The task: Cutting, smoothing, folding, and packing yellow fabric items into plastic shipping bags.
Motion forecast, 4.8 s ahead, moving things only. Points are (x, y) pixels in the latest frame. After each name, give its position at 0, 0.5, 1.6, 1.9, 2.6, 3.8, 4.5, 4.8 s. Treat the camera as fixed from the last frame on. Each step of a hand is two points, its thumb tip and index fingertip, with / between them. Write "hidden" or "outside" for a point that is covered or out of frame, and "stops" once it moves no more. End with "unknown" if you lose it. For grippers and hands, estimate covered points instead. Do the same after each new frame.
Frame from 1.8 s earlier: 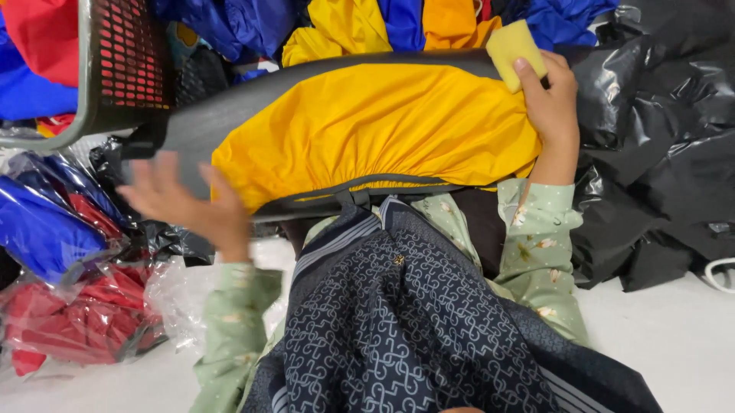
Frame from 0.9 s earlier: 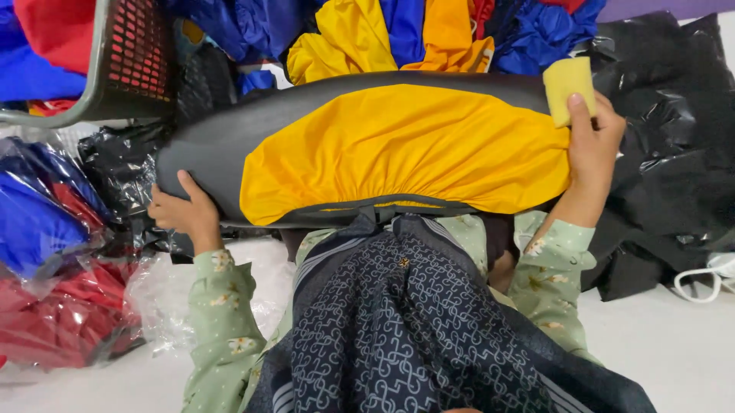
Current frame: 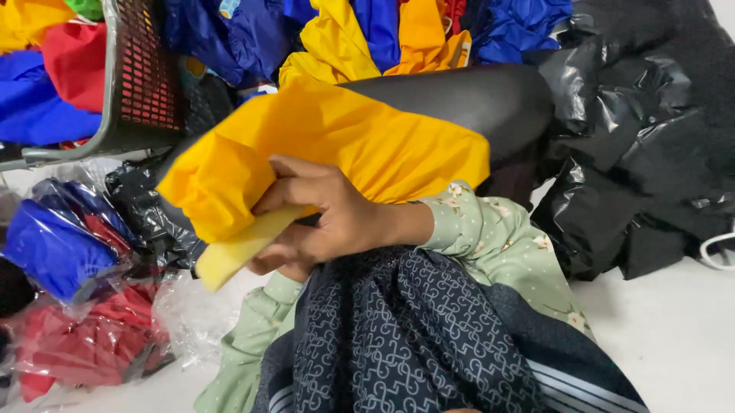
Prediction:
yellow fabric cover with grey trim: (327, 147) (355, 120) (358, 149) (358, 149) (354, 152) (336, 152) (325, 148) (325, 148)
yellow sponge: (243, 249) (574, 136) (412, 179) (495, 132) (487, 92) (361, 109) (332, 165) (222, 138)
left hand: (307, 278)/(219, 222) (246, 190)/(249, 192) (395, 206)/(407, 187) (398, 205)/(414, 186) (395, 209)/(409, 190) (363, 195)/(366, 175) (323, 186)/(320, 155) (237, 149)/(201, 124)
right hand: (259, 262)/(250, 221) (571, 150)/(570, 87) (415, 180)/(423, 175) (486, 146)/(502, 138) (485, 107)/(492, 101) (364, 115)/(372, 110) (331, 215)/(328, 201) (337, 212)/(319, 201)

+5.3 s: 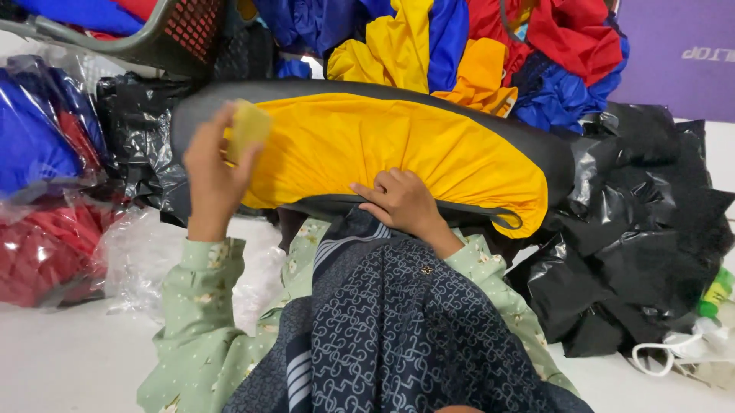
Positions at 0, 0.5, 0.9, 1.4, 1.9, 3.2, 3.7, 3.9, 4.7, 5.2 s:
yellow sponge: (247, 131) (276, 180) (358, 160) (446, 93) (492, 139) (555, 217) (464, 215) (575, 166) (505, 122) (405, 151)
left hand: (261, 145)/(231, 105) (277, 198)/(272, 164) (348, 172)/(352, 151) (378, 187)/(384, 182) (404, 205)/(403, 190) (417, 205)/(423, 199) (414, 207)/(422, 199) (411, 208)/(420, 200) (408, 207)/(414, 201) (404, 206)/(411, 198)
right hand: (360, 205)/(354, 187) (363, 200)/(356, 181) (371, 179)/(375, 134) (441, 104)/(458, 88) (482, 144)/(500, 144) (546, 213)/(559, 222) (460, 222)/(475, 213) (564, 169)/(583, 172) (498, 130)/(515, 128) (405, 157)/(420, 146)

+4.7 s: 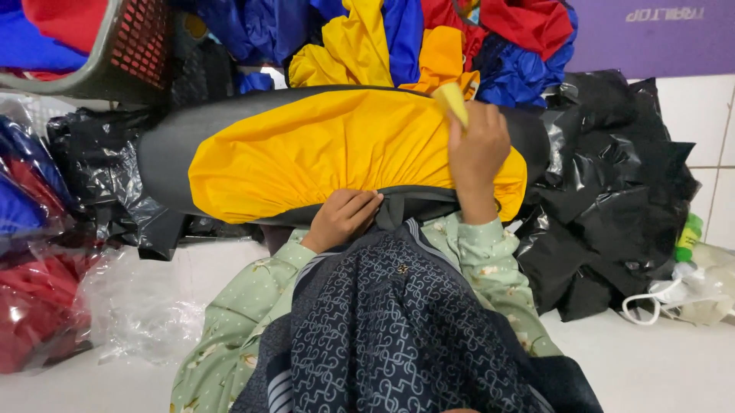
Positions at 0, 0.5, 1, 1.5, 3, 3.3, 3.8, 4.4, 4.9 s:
yellow sponge: (452, 104) (362, 149) (355, 160) (323, 131) (231, 147) (267, 191) (137, 165) (226, 165) (182, 148)
left hand: (376, 204)/(380, 198) (372, 204)/(377, 195) (335, 177)/(352, 140) (308, 134)/(305, 127) (226, 159)/(210, 152) (267, 203)/(253, 174) (146, 177)/(121, 169) (231, 171)/(203, 167) (194, 166)/(168, 158)
right hand: (447, 114)/(463, 109) (363, 156)/(376, 142) (347, 167)/(352, 153) (330, 202)/(344, 195) (338, 203)/(354, 198) stops

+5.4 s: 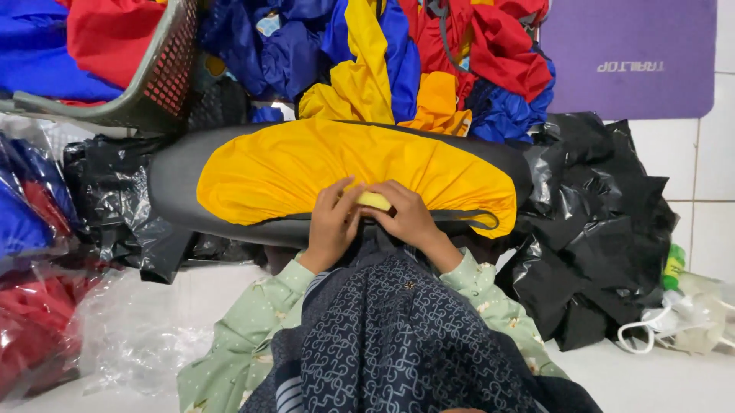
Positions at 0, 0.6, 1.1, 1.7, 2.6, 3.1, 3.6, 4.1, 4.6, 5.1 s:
yellow fabric cover with grey trim: (354, 166) (354, 166) (354, 166) (354, 166) (354, 166) (354, 166) (357, 173) (329, 163) (320, 169) (324, 170)
yellow sponge: (373, 201) (420, 155) (510, 144) (408, 191) (361, 199) (465, 181) (490, 245) (425, 214) (409, 184) (396, 187)
left hand: (359, 203)/(364, 182) (376, 226)/(378, 221) (382, 248)/(378, 217) (381, 249)/(381, 215) (378, 243)/(377, 217) (374, 239)/(375, 220) (403, 226)/(392, 217) (418, 250)/(422, 222) (392, 228)/(398, 204) (391, 227)/(392, 210)
right hand: (367, 209)/(367, 188) (418, 164)/(435, 151) (487, 153)/(509, 150) (399, 199)/(416, 184) (364, 204)/(372, 190) (456, 190)/(478, 186) (487, 252)/(488, 240) (421, 224)/(428, 216) (410, 184)/(405, 193) (389, 193)/(406, 190)

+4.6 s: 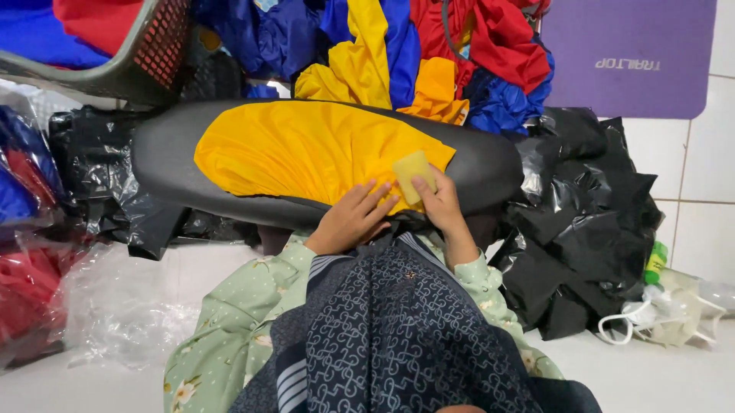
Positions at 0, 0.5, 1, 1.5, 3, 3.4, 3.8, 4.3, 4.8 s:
yellow fabric cover with grey trim: (325, 153) (326, 154) (319, 152) (317, 153) (367, 161) (365, 160) (356, 152) (335, 146) (335, 149)
yellow sponge: (413, 176) (400, 178) (381, 189) (380, 184) (466, 146) (465, 165) (421, 205) (377, 166) (405, 109)
left hand: (392, 219)/(400, 195) (391, 218)/(393, 201) (381, 222)/(383, 206) (237, 163)/(213, 173) (368, 206)/(370, 178) (372, 206)/(371, 176) (377, 224)/(377, 204) (366, 224)/(380, 210) (361, 225)/(360, 192)
right hand: (415, 176)/(409, 185) (393, 183)/(409, 182) (374, 191)/(386, 188) (374, 185)/(385, 186) (454, 150)/(473, 162) (453, 173)/(465, 187) (431, 211)/(412, 206) (387, 159)/(364, 160) (402, 109)/(412, 125)

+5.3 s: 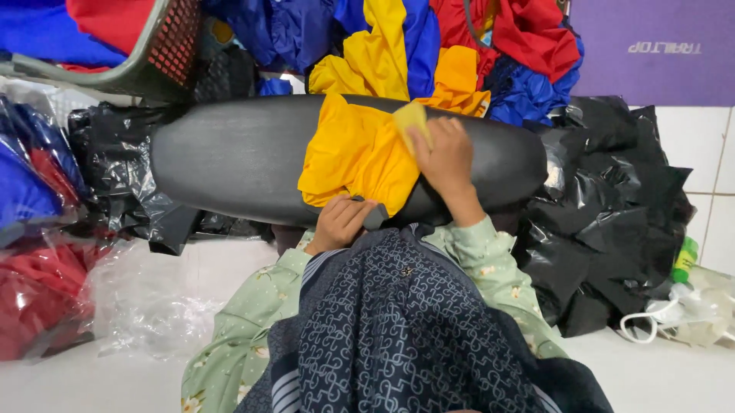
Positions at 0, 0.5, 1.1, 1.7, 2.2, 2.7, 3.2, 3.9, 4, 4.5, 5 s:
yellow fabric cover with grey trim: (359, 157) (348, 158) (338, 162) (359, 165) (395, 175) (395, 174) (400, 174) (407, 200) (405, 201) (396, 176) (403, 170)
yellow sponge: (412, 125) (457, 143) (371, 111) (425, 132) (443, 145) (420, 149) (482, 177) (470, 194) (475, 205) (410, 195) (498, 167)
left hand: (374, 226)/(375, 201) (323, 190)/(304, 173) (300, 204)/(284, 174) (315, 196)/(307, 167) (382, 224)/(391, 223) (383, 225)/(387, 224) (386, 225)/(388, 223) (407, 188)/(428, 168) (406, 194)/(431, 168) (384, 171)/(374, 167) (398, 172)/(389, 181)
right hand: (406, 131)/(425, 138) (456, 141)/(461, 156) (371, 116)/(386, 125) (426, 129)/(431, 150) (435, 149)/(454, 160) (413, 159)/(428, 169) (484, 174)/(492, 195) (475, 197)/(461, 204) (481, 207)/(470, 215) (411, 197)/(419, 202) (499, 165)/(496, 183)

